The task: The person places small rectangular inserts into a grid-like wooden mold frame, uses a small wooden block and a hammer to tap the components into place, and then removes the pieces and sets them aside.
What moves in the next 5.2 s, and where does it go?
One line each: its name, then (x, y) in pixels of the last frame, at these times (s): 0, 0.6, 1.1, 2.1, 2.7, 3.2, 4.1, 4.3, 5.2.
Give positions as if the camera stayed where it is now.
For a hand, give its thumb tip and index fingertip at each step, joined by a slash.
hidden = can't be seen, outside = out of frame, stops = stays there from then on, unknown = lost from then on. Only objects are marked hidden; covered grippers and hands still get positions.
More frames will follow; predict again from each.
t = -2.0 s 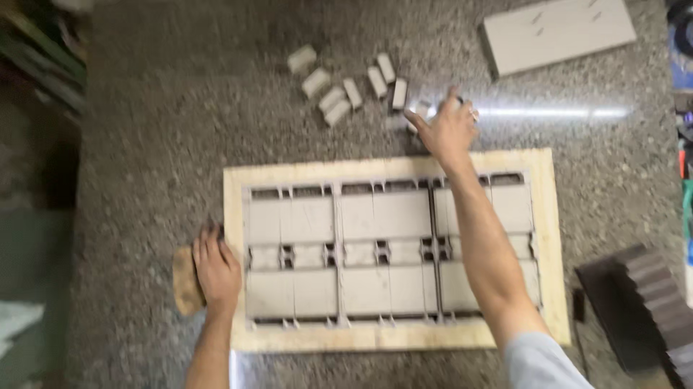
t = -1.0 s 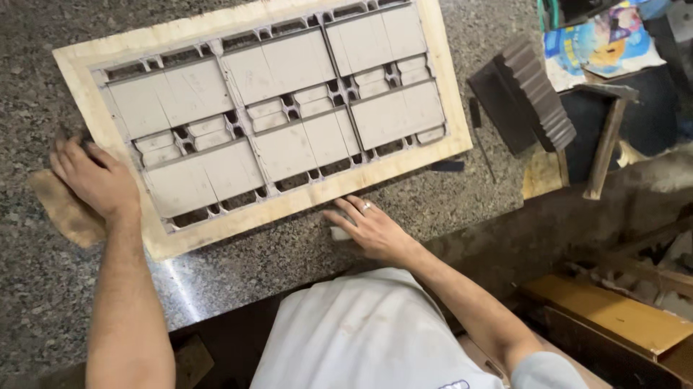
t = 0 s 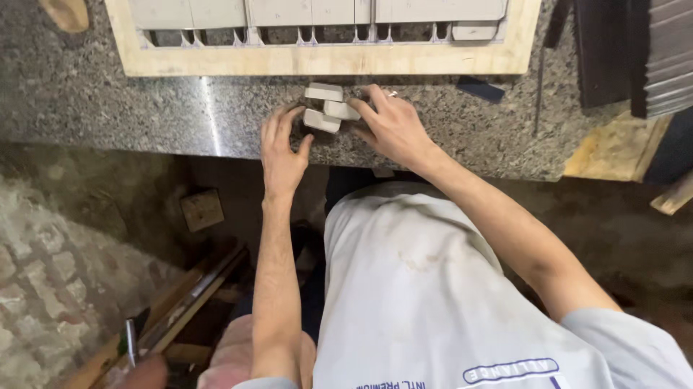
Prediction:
small pale rectangular insert: (322, 121) (347, 140) (381, 103) (327, 22) (330, 25) (328, 21) (428, 37) (425, 37) (399, 35)
left hand: (312, 144)/(298, 115) (345, 159)/(342, 147) (386, 135)/(387, 97) (330, 43)/(312, 16) (330, 41)/(314, 18) (330, 35)/(314, 14) (416, 47)/(418, 28) (413, 44)/(415, 25) (388, 42)/(384, 6)
right hand: (361, 140)/(356, 108) (363, 153)/(360, 144) (401, 121)/(399, 115) (410, 58)/(401, 44) (414, 65)/(407, 55) (423, 65)/(406, 53) (558, 110)/(559, 95) (539, 114)/(535, 96) (423, 46)/(406, 20)

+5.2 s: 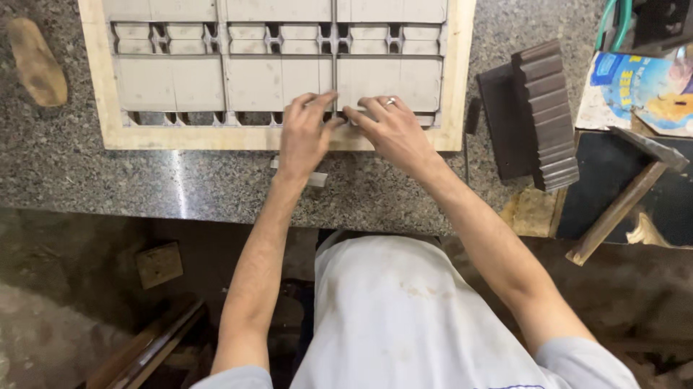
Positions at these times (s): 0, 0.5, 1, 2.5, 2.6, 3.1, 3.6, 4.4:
small pale rectangular insert: (346, 119) (355, 119) (356, 115) (377, 110) (378, 115) (371, 122) (359, 123) (377, 125)
hammer with wooden handle: (626, 201) (626, 201) (626, 201) (632, 220) (566, 229) (400, 195) (374, 171) (480, 229)
left hand: (338, 123)/(332, 96) (298, 101)/(295, 84) (292, 99)/(299, 78) (363, 125)/(367, 102) (368, 129)/(371, 107) (351, 138)/(357, 110) (346, 136)/(347, 103) (295, 197)/(289, 164)
right hand: (368, 127)/(352, 108) (356, 124)/(347, 109) (360, 121)/(349, 107) (592, 258)/(595, 242) (549, 263)/(577, 227) (379, 216)/(409, 186) (362, 200)/(380, 173) (480, 249)/(486, 222)

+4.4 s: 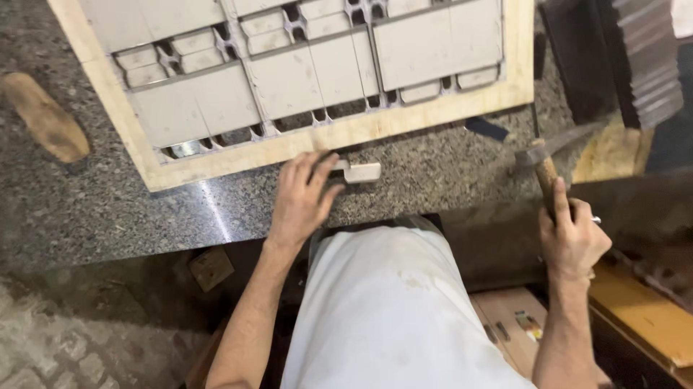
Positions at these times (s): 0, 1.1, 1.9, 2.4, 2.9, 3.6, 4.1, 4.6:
small pale rectangular insert: (339, 165) (347, 154) (333, 180) (300, 144) (255, 75) (254, 77) stops
small pale rectangular insert: (363, 172) (328, 186) (295, 190) stops
hammer with wooden handle: (549, 184) (558, 172) stops
left hand: (345, 186)/(334, 152) (326, 202)/(313, 187) (322, 181)/(326, 150) (287, 144)/(298, 125) (254, 88)/(244, 66) (250, 85)/(239, 64) (245, 84)/(236, 63) (243, 86)/(233, 63)
right hand: (548, 204)/(559, 176) (376, 181)/(370, 158) (323, 220)/(337, 169) (356, 179)/(353, 178) (378, 119)/(361, 108) (362, 117)/(355, 105) (351, 117)/(343, 107) (358, 114)/(345, 111)

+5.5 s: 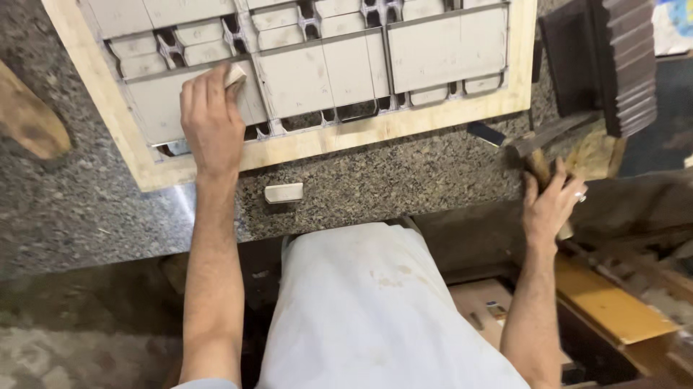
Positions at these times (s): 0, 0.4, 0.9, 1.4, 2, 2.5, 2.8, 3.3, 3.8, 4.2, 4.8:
small pale rectangular insert: (234, 75) (395, 111) (388, 108) (385, 111) (375, 110) (375, 113) (368, 116) (379, 111) (380, 101) (376, 125) (362, 122)
hammer with wooden handle: (541, 173) (555, 180) (552, 175) (550, 175) (596, 149) (564, 40) (495, 43) (483, 49) (497, 23) (477, 21) (427, 117)
left hand: (238, 81)/(225, 62) (390, 119)/(390, 100) (376, 120)/(382, 96) (373, 123)/(373, 97) (366, 122)/(369, 98) (351, 118)/(369, 102) (355, 120)/(365, 101) (355, 119)/(370, 98) (357, 122)/(369, 96) (365, 121)/(369, 102) (322, 115)/(313, 81)
right hand: (533, 176)/(566, 160) (540, 183)/(562, 175) (539, 184)/(559, 172) (538, 182)/(558, 175) (564, 126)/(552, 135) (534, 13)/(522, 52) (460, 32)/(456, 50) (455, 19)/(460, 41) outside/(460, 24) outside/(452, 16) (381, 93)/(386, 102)

